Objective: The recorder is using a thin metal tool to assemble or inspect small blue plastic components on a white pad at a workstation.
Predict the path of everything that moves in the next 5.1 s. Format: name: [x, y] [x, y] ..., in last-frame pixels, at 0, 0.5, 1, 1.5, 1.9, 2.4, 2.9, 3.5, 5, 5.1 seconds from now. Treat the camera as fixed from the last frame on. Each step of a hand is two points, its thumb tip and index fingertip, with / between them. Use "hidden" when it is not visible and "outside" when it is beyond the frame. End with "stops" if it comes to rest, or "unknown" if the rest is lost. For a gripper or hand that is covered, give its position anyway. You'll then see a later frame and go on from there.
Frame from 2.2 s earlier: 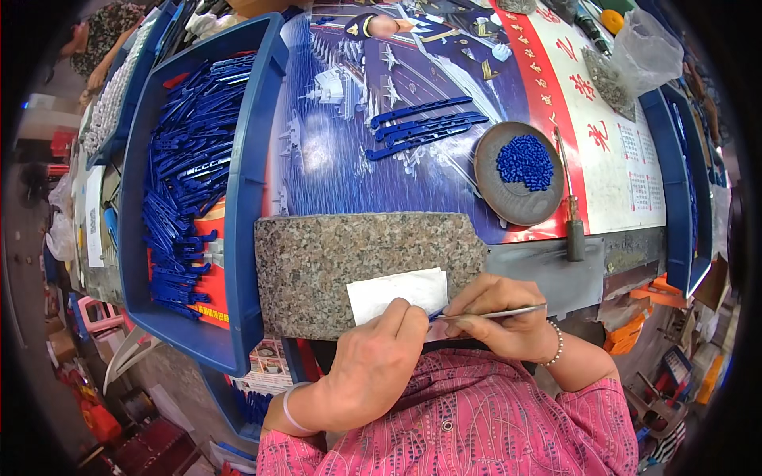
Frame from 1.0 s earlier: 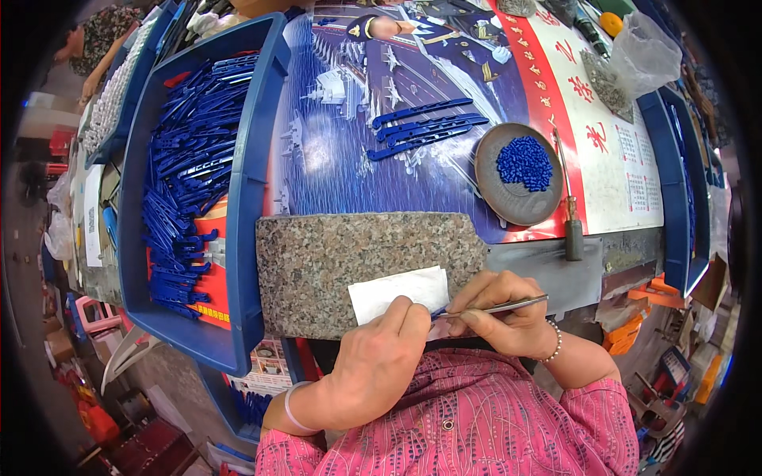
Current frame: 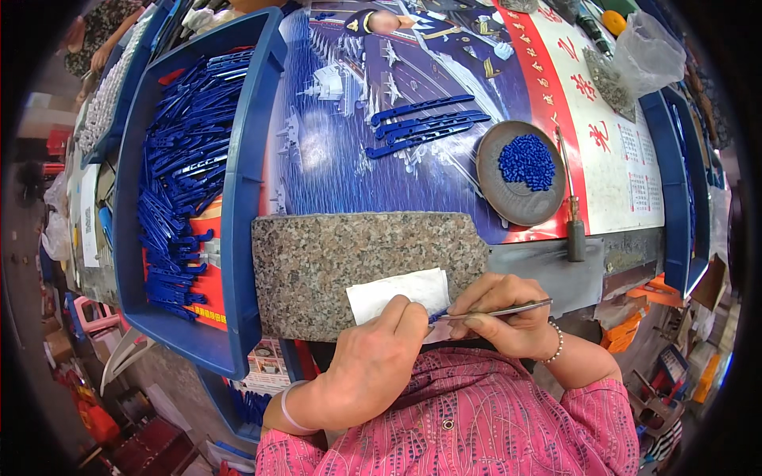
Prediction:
blue plastic hooked component: [432, 318] [432, 317] [435, 314] [436, 313] [432, 314] [442, 351] [450, 349] [442, 359] [429, 335] [428, 335]
metal tweezers: [500, 312] [500, 319] [495, 337] [491, 341] [491, 300] [517, 332] [514, 333] [504, 337] [485, 334] [484, 335]
left hand: [421, 335]/[411, 328] [412, 335]/[411, 328] [420, 334]/[414, 331] [423, 331]/[414, 330] [423, 328]/[412, 327] [415, 371]/[425, 358] [429, 370]/[439, 354] [429, 368]/[438, 352] [415, 351]/[418, 336] [414, 351]/[419, 336]
right hand: [471, 320]/[477, 314] [466, 324]/[474, 320] [454, 339]/[469, 332] [454, 335]/[464, 332] [462, 317]/[468, 315] [490, 338]/[476, 323] [482, 344]/[469, 333] [473, 350]/[465, 341] [455, 344]/[459, 334] [453, 342]/[457, 334]

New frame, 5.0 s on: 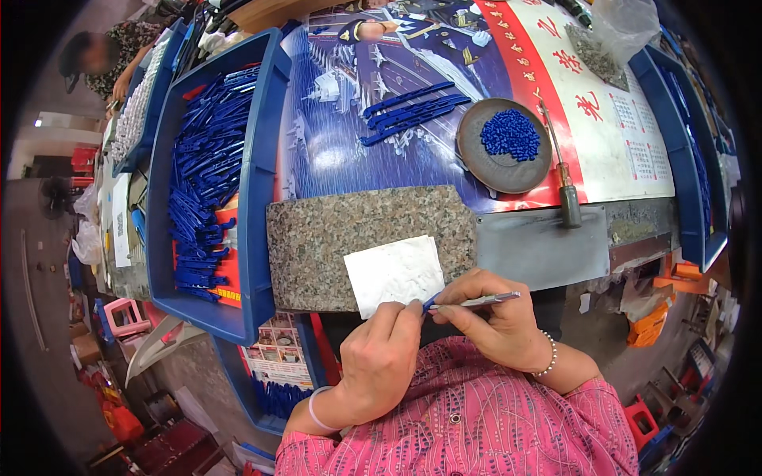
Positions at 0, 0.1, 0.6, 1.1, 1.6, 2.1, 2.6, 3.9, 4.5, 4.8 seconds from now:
blue plastic hooked component: [426, 306] [425, 306] [426, 305] [426, 306] [425, 305] [424, 305] [416, 320] [422, 339] [427, 338] [430, 346]
metal tweezers: [477, 301] [476, 302] [477, 302] [470, 302] [429, 365] [520, 286] [509, 303] [469, 367] [480, 327] [500, 288]
left hand: [414, 322]/[415, 307] [412, 322]/[415, 306] [416, 323]/[415, 308] [416, 323]/[415, 307] [409, 330]/[416, 305] [414, 322]/[414, 309] [418, 331]/[414, 316] [416, 318]/[435, 317] [419, 324]/[433, 320] [420, 325]/[441, 325]
right hand: [448, 311]/[451, 301] [446, 309]/[449, 301] [447, 310]/[452, 300] [443, 308]/[446, 300] [430, 348]/[425, 333] [500, 288]/[502, 284] [490, 313]/[491, 299] [446, 349]/[454, 342] [457, 331]/[453, 320] [469, 320]/[469, 311]

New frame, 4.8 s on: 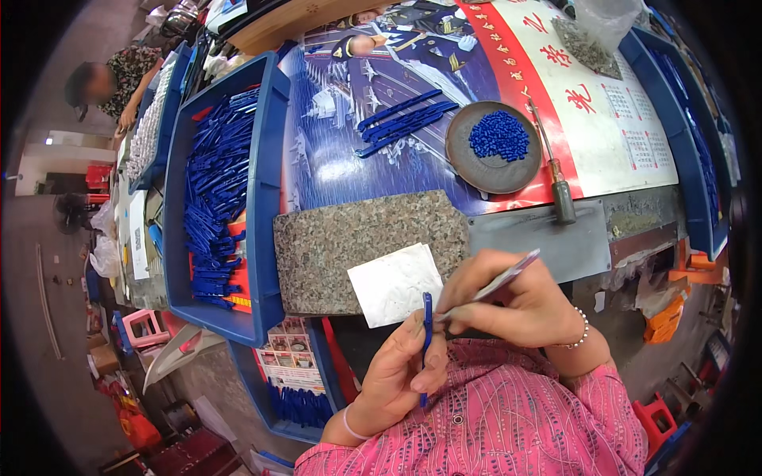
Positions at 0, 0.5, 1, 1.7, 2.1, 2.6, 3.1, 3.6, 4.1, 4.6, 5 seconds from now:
blue plastic hooked component: [426, 345] [463, 338] [480, 341] [474, 348] [473, 352] [460, 363] [461, 366] [461, 358] [440, 348] [405, 352] [415, 335]
metal tweezers: [491, 287] [511, 294] [533, 302] [523, 311] [517, 314] [512, 306] [511, 307] [511, 301] [514, 293] [458, 306] [488, 304]
white paper pad: [395, 284] [395, 284] [395, 284] [395, 284] [395, 284] [395, 284] [395, 284] [395, 284] [395, 284] [401, 265] [397, 279]
left hand: [417, 325]/[437, 325] [457, 341]/[464, 338] [477, 350]/[484, 325] [473, 353]/[482, 342] [472, 353]/[478, 352] [465, 339]/[478, 340] [463, 346]/[481, 338] [465, 333]/[476, 340] [433, 328]/[451, 340] [397, 331]/[416, 335] [410, 315]/[425, 324]
right hand: [460, 318]/[460, 309] [478, 312]/[471, 298] [498, 329]/[491, 315] [493, 324]/[485, 319] [488, 326]/[482, 327] [479, 316]/[478, 322] [477, 320]/[476, 327] [477, 315]/[478, 321] [489, 308]/[475, 289] [440, 323]/[431, 290] [459, 317]/[458, 299]

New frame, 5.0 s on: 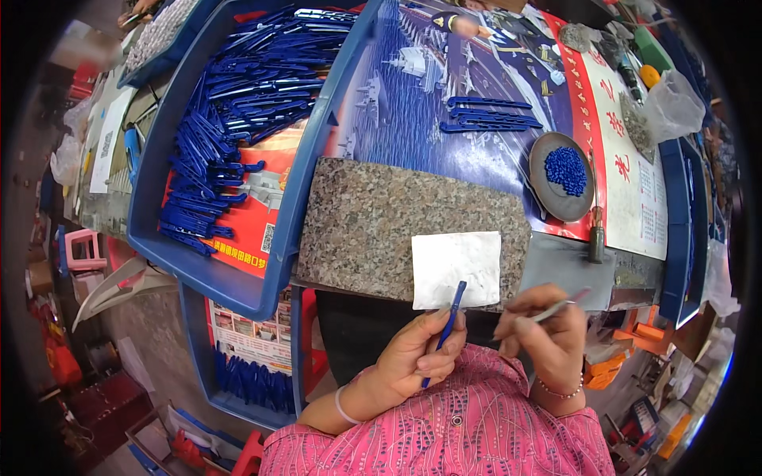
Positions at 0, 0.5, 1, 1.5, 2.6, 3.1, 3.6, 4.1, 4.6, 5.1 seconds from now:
metal tweezers: [544, 314] [514, 305] [506, 307] [507, 307] [508, 305] [509, 310] [511, 308] [505, 314] [498, 313] [500, 287]
left hand: [442, 310]/[460, 323] [440, 310]/[458, 322] [435, 312]/[455, 323] [433, 310]/[454, 324] [433, 313]/[454, 325] [433, 312]/[450, 327] [433, 309]/[451, 324] [431, 308]/[454, 323] [429, 305]/[451, 314] [433, 296]/[454, 306]
right hand: [515, 322]/[513, 304] [484, 311]/[491, 301] [479, 312]/[490, 303] [476, 312]/[487, 305] [478, 312]/[488, 301] [473, 314]/[480, 307] [478, 314]/[483, 307] [471, 317]/[479, 308] [467, 309]/[472, 306] [476, 297]/[479, 295]

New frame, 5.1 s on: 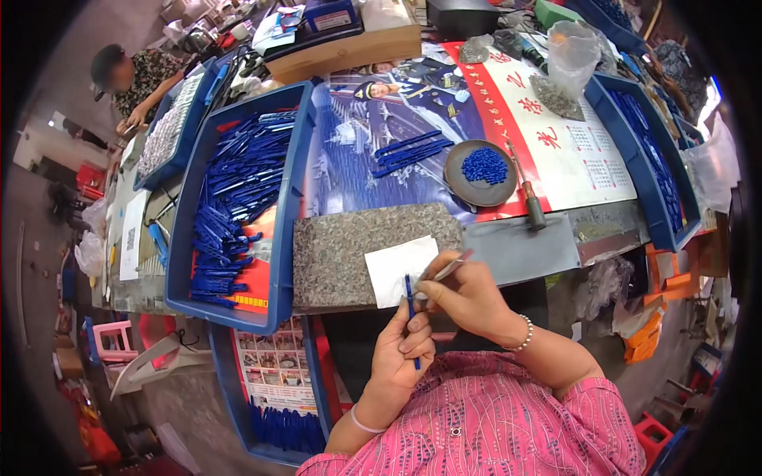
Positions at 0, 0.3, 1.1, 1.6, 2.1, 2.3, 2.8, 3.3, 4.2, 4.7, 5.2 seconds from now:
blue plastic hooked component: [412, 319] [409, 322] [436, 331] [448, 337] [466, 327] [466, 323] [461, 324] [459, 323] [423, 318] [423, 319] [433, 310]
metal tweezers: [443, 274] [479, 268] [492, 296] [477, 301] [498, 296] [498, 294] [492, 297] [488, 299] [575, 179] stops
dark-handled screwdriver: [526, 188] [526, 188] [526, 188] [526, 188] [526, 188] [526, 188] [526, 188] [526, 188] [519, 184] [551, 202] [465, 298]
left hand: [401, 301]/[418, 303] [399, 306]/[417, 305] [438, 336]/[442, 325] [450, 343]/[454, 335] [463, 340]/[456, 324] [460, 338]/[457, 322] [461, 333]/[459, 316] [458, 331]/[461, 328] [415, 324]/[429, 321] [422, 319]/[432, 316] [435, 316]/[446, 316]
right hand: [424, 287]/[428, 285] [454, 280]/[458, 277] [470, 302]/[462, 294] [455, 309]/[450, 316] [476, 300]/[467, 304] [477, 299]/[469, 304] [474, 299]/[465, 303] [471, 302]/[461, 306] [535, 210]/[540, 180] [545, 208]/[541, 199] [432, 299]/[423, 291]

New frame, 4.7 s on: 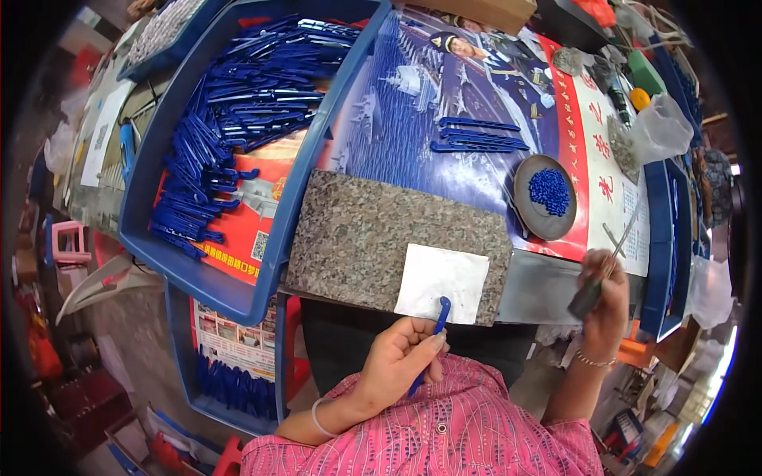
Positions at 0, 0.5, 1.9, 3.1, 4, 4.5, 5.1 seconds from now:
blue plastic hooked component: [435, 336] [447, 327] [462, 355] [448, 376] [450, 362] [461, 349] [458, 345]
metal tweezers: [613, 239] [613, 239] [613, 239] [613, 239] [613, 239] [611, 238] [579, 320]
dark-handled screwdriver: [605, 269] [512, 352] [518, 311] [503, 319] [593, 261] [573, 210] [573, 210]
left hand: [435, 336]/[444, 333] [449, 336]/[457, 337] [456, 363]/[461, 341] [458, 351]/[470, 362] [453, 341]/[462, 346] [464, 325]/[486, 331] [461, 315]/[475, 328]
right hand: [598, 272]/[592, 257] [466, 332]/[462, 323] [483, 334]/[475, 327] [482, 336]/[476, 338] [572, 294]/[589, 258] [618, 252]/[622, 230] [577, 315]/[592, 307]

